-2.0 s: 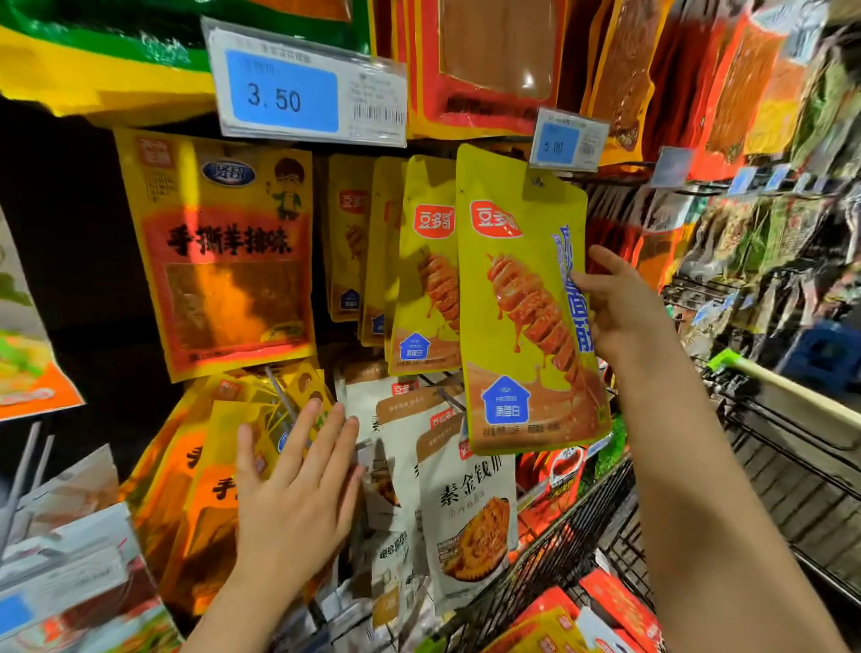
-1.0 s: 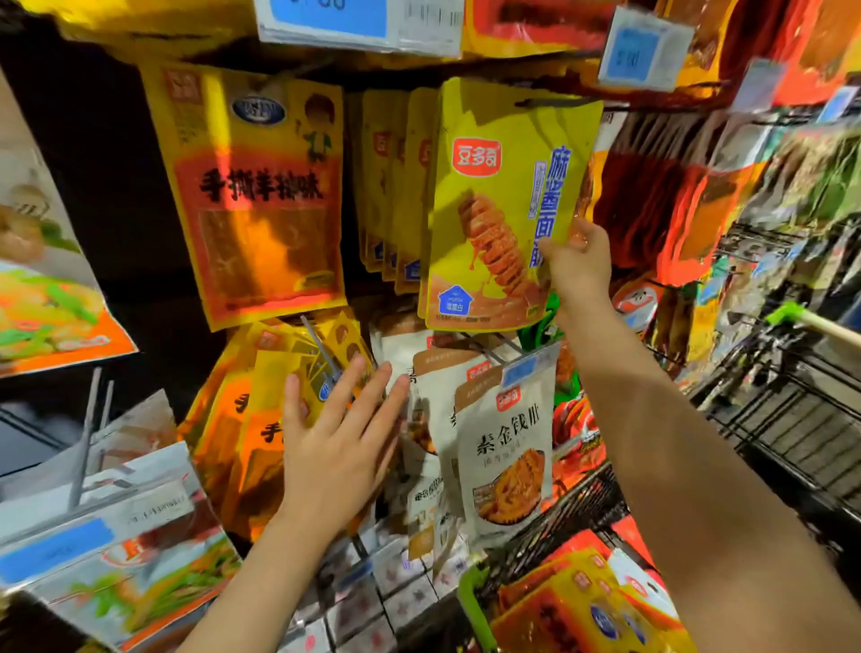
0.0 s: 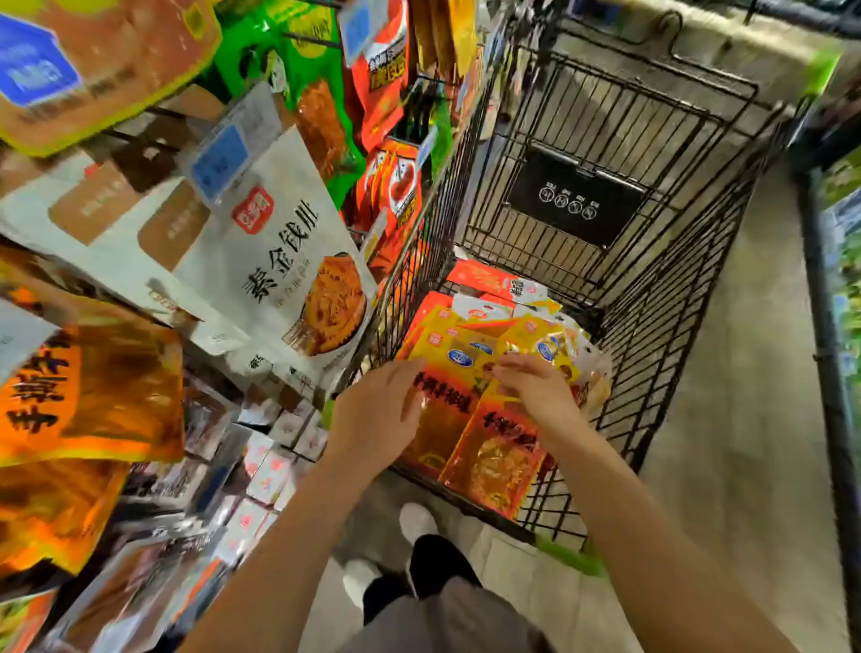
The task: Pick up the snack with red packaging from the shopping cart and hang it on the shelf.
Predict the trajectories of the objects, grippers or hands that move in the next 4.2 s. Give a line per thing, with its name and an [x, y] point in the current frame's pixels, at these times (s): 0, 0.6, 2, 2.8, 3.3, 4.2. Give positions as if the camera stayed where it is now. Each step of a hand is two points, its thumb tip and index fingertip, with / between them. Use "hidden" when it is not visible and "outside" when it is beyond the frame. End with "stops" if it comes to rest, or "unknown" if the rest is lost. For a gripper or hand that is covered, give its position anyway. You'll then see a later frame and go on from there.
yellow and red snack packet: [500, 444] [505, 431] [473, 373] [514, 331] [472, 374] hidden
yellow and red snack packet: [441, 397] [446, 394] [463, 383] [498, 335] [445, 386] hidden
yellow and red snack packet: hidden hidden [449, 383] [493, 345] [428, 386] hidden
left hand: [422, 386]/[427, 352] [449, 379]/[406, 342] [457, 373]/[417, 383] [487, 355]/[440, 349] [378, 384]/[354, 364] unknown
right hand: [492, 367]/[494, 363] [493, 420]/[543, 426] [494, 384]/[499, 376] [531, 358]/[539, 332] [506, 397]/[494, 342] unknown

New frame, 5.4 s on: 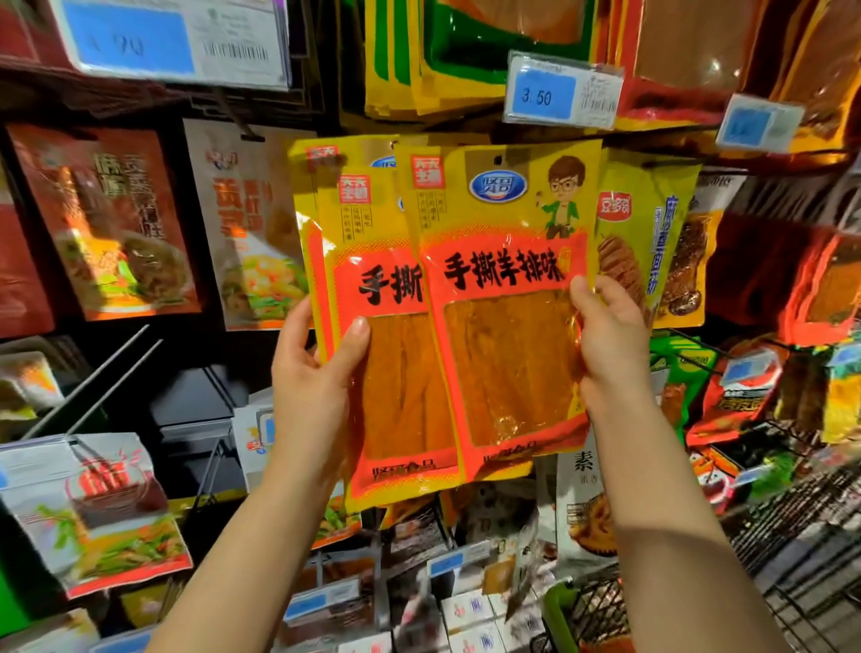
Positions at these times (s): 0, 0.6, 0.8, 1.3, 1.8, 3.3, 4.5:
yellow and red snack packet: [509, 310] [491, 364] [525, 333] [542, 281] [546, 263] [494, 243] [469, 224]
yellow and red snack packet: [397, 337] [410, 346] [408, 348] [407, 332] [410, 339] [339, 363] [371, 347]
yellow and red snack packet: [370, 310] [383, 310] [385, 315] [378, 304] [379, 311] [302, 333] [332, 319]
left hand: [367, 320]/[347, 289] [372, 331]/[356, 298] [369, 327]/[350, 300] [354, 315]/[339, 289] [355, 323]/[335, 295] [280, 346]/[257, 317] [303, 336]/[289, 315]
right hand: [573, 278]/[573, 266] [525, 354]/[534, 266] [555, 311]/[572, 246] [579, 263]/[596, 213] [573, 232]/[586, 198] [501, 227]/[529, 206] [473, 233]/[509, 226]

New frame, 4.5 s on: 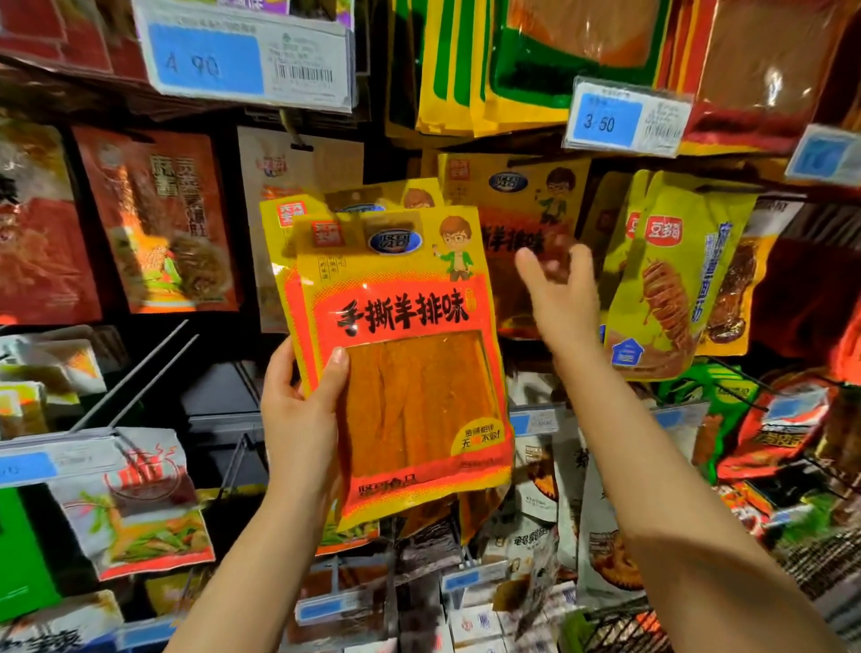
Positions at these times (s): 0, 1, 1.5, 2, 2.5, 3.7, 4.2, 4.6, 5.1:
yellow and red snack packet: [406, 364] [575, 305] [591, 287] [557, 287] [502, 257] [460, 248] [460, 248] [460, 248] hidden
yellow and red snack packet: [370, 334] [414, 309] [427, 312] [399, 307] [324, 315] [570, 302] [580, 280] [582, 289] [503, 265]
left hand: [341, 349]/[328, 326] [368, 322]/[371, 304] [379, 323]/[382, 302] [351, 327]/[349, 307] [266, 343]/[263, 325] [381, 355]/[381, 331] [401, 411]/[384, 371] [399, 409]/[383, 370] [400, 419]/[389, 374]
right hand: [516, 253]/[552, 246] [622, 271]/[658, 206] [636, 245]/[668, 179] [591, 238]/[621, 185] [543, 221]/[558, 199] [610, 314]/[644, 216] [614, 295]/[647, 202] [611, 302]/[638, 209] [521, 273]/[546, 243]

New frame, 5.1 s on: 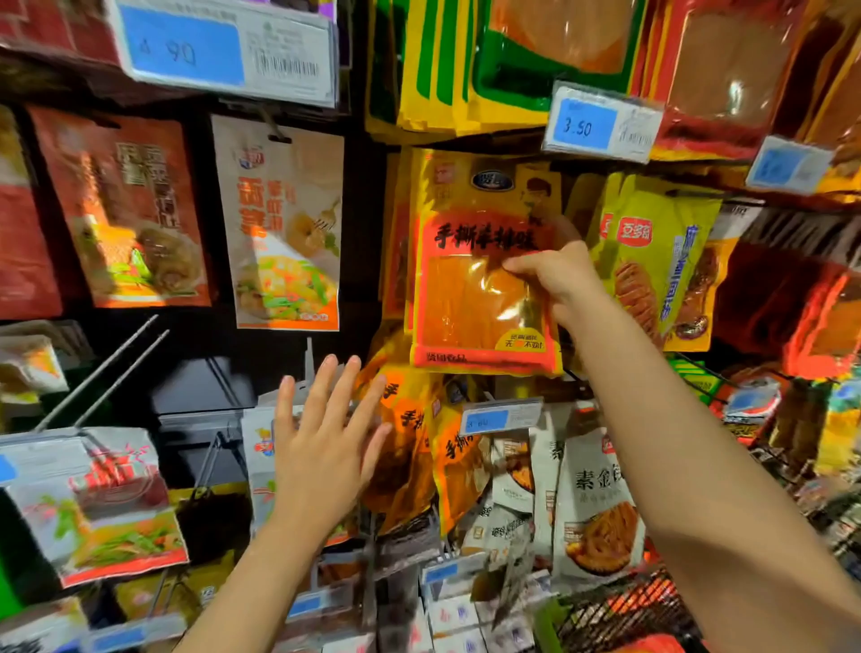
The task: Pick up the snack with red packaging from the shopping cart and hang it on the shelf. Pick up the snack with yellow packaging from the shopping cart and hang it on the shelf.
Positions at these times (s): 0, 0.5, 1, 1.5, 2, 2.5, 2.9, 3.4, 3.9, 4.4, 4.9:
yellow and red snack packet: [484, 263] [473, 247] stops
left hand: [381, 415]/[370, 371] [378, 429]/[379, 384] [552, 482]/[562, 475] outside outside outside outside outside outside outside outside
right hand: [501, 271]/[525, 242] [486, 265]/[530, 257] [613, 398]/[632, 367] outside outside outside outside outside outside outside outside

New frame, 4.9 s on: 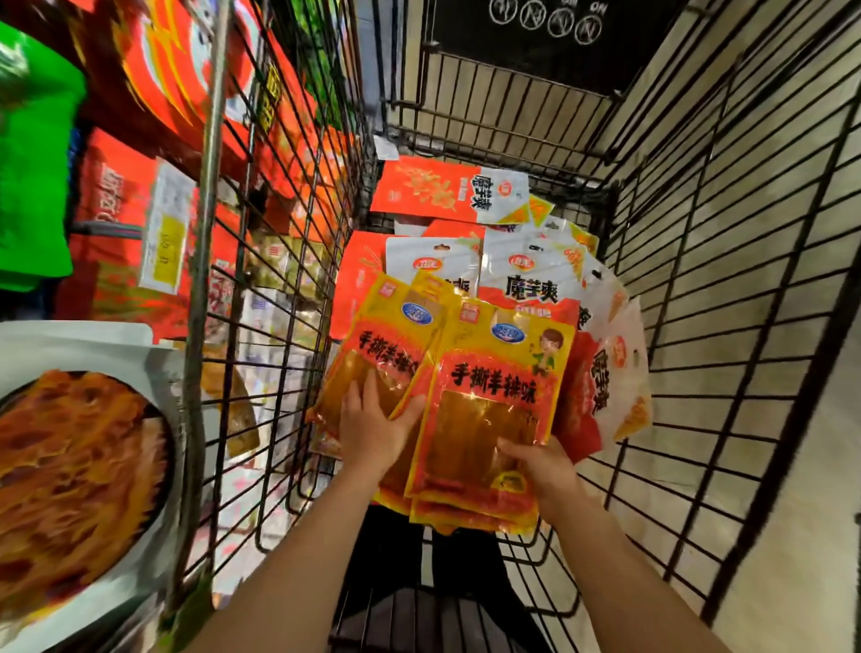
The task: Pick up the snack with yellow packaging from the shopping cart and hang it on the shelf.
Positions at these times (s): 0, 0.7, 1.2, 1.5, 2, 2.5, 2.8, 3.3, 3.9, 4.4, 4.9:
yellow and red snack packet: [487, 404] [473, 402] [476, 398] [458, 400] [473, 369] [387, 398] outside hidden hidden hidden hidden
stack of yellow and red snack packets: [397, 384] [416, 410] [426, 418] [436, 427] [452, 433] [376, 569] outside hidden hidden hidden hidden
left hand: [423, 394]/[369, 366] [428, 392]/[361, 362] [425, 410]/[365, 376] [432, 426]/[369, 380] [458, 473]/[394, 378] outside/[109, 652] unknown
right hand: [487, 445]/[506, 440] [477, 436]/[498, 422] [481, 443]/[499, 424] [473, 439]/[488, 415] [504, 431]/[518, 399] [562, 548]/[532, 494] unknown

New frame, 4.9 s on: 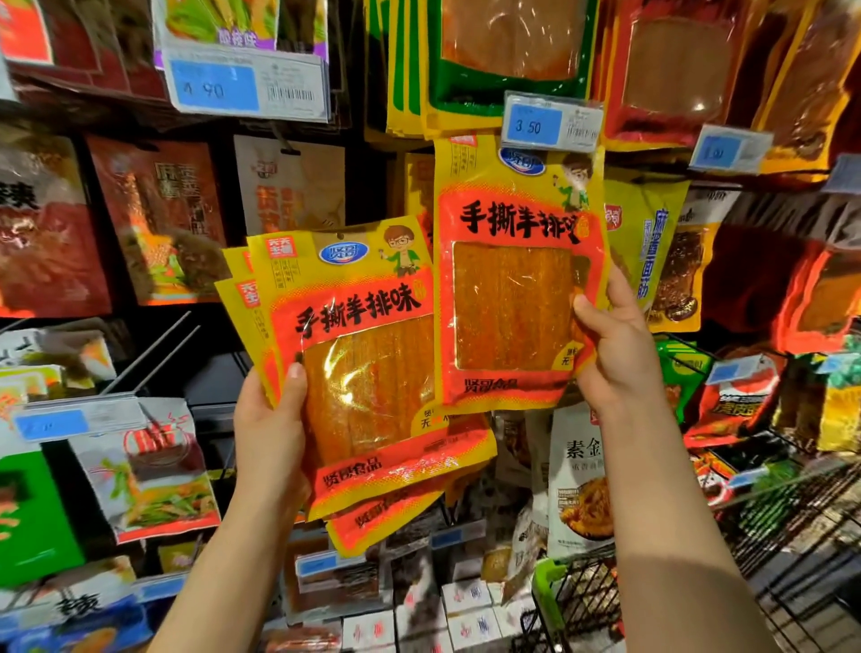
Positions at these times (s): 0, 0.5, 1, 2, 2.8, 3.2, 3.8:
yellow and red snack packet: [518, 272] [537, 273] [553, 264] [567, 252] [546, 297] [591, 301] [573, 273]
stack of yellow and red snack packets: [366, 374] [375, 374] [382, 372] [417, 347] [413, 369] [441, 383] [430, 386]
left hand: [297, 359]/[303, 341] [303, 360]/[311, 345] [312, 360]/[314, 341] [345, 335]/[351, 318] [352, 352]/[358, 334] [373, 365]/[380, 356] [358, 373]/[364, 355]
right hand: [572, 299]/[581, 251] [592, 292]/[595, 241] [611, 274]/[603, 228] [635, 268]/[629, 202] [566, 281]/[576, 236] [621, 317]/[635, 267] [614, 271]/[626, 218]

